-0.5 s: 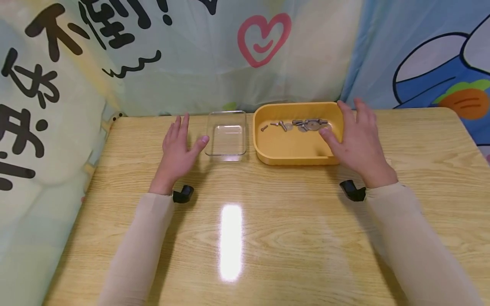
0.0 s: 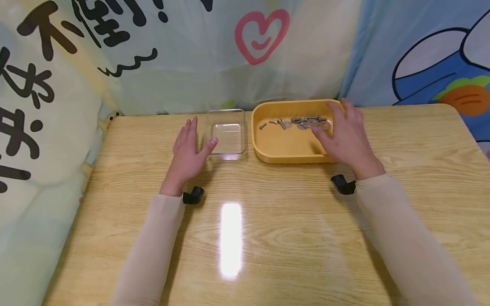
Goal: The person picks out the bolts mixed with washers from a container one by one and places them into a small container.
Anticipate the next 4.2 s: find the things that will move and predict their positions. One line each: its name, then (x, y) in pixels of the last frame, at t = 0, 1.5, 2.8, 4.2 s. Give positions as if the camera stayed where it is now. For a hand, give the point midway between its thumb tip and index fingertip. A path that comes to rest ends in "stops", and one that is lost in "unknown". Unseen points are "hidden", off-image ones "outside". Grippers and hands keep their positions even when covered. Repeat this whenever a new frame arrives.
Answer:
right hand: (333, 118) (317, 126) (315, 130) (315, 130)

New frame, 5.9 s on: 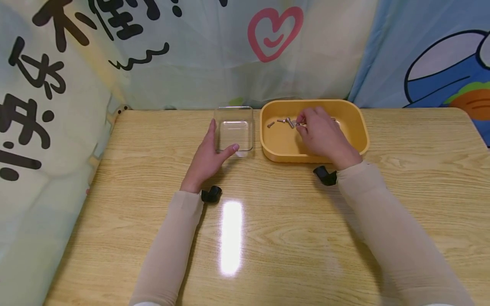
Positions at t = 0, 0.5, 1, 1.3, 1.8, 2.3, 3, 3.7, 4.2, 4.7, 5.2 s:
short silver bolt: (301, 125) (295, 125) (287, 125) (282, 127) (274, 128) (266, 129) (256, 132) (249, 136) (248, 138) (247, 141) (247, 125)
right hand: (311, 127) (305, 127) (298, 128) (294, 130) (287, 131) (281, 132) (270, 134) (262, 138) (261, 139) (261, 142) (260, 144)

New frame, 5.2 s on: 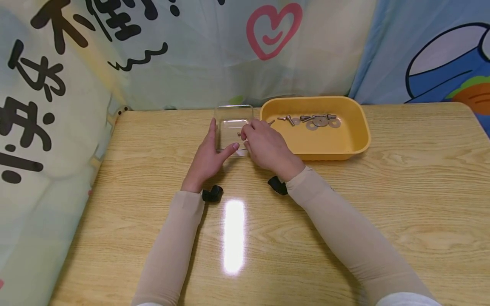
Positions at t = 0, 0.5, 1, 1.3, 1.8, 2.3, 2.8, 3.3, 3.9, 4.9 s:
right hand: (261, 142) (261, 143) (263, 138) (267, 136) (272, 135) (277, 134) (284, 130) (293, 127) (301, 125) (305, 126)

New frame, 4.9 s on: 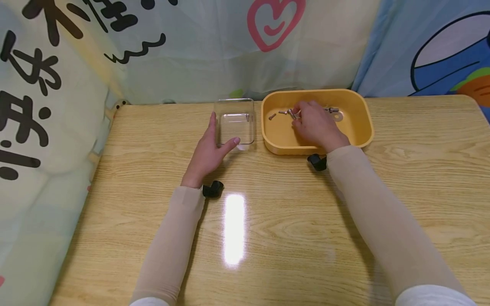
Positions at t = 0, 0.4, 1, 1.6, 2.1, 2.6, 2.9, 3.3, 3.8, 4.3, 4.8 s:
long silver socket-head bolt: (292, 115) (292, 115) (290, 114) (290, 115) (291, 116) (289, 120) (290, 120) (289, 119) (288, 119) (284, 119) (278, 119)
right hand: (307, 120) (306, 120) (306, 121) (309, 122) (304, 119) (303, 123) (304, 124) (304, 123) (304, 123) (300, 122) (293, 123)

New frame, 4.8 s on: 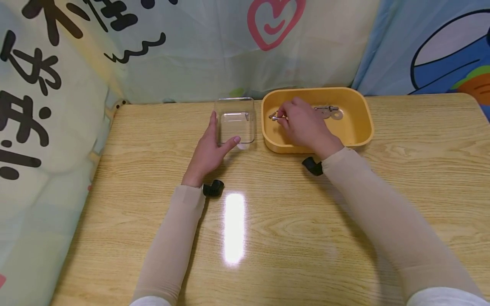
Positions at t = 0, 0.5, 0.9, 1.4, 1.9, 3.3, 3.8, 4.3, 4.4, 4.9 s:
long silver socket-head bolt: (278, 118) (272, 119) (268, 120) (263, 121) (255, 123) (244, 131) (244, 132) (244, 135) (245, 135) hidden
right hand: (294, 122) (288, 123) (285, 123) (279, 124) (272, 126) (261, 133) stops

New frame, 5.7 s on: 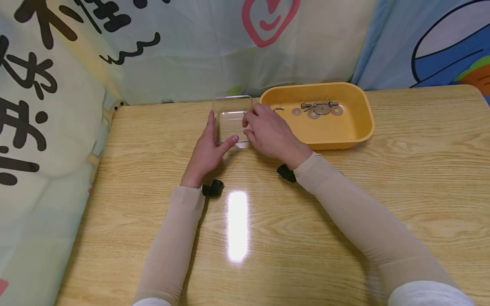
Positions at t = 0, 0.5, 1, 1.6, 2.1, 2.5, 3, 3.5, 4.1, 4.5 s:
right hand: (261, 131) (262, 129) (267, 127) (275, 121) (279, 118) (282, 116) (285, 115) (287, 116) stops

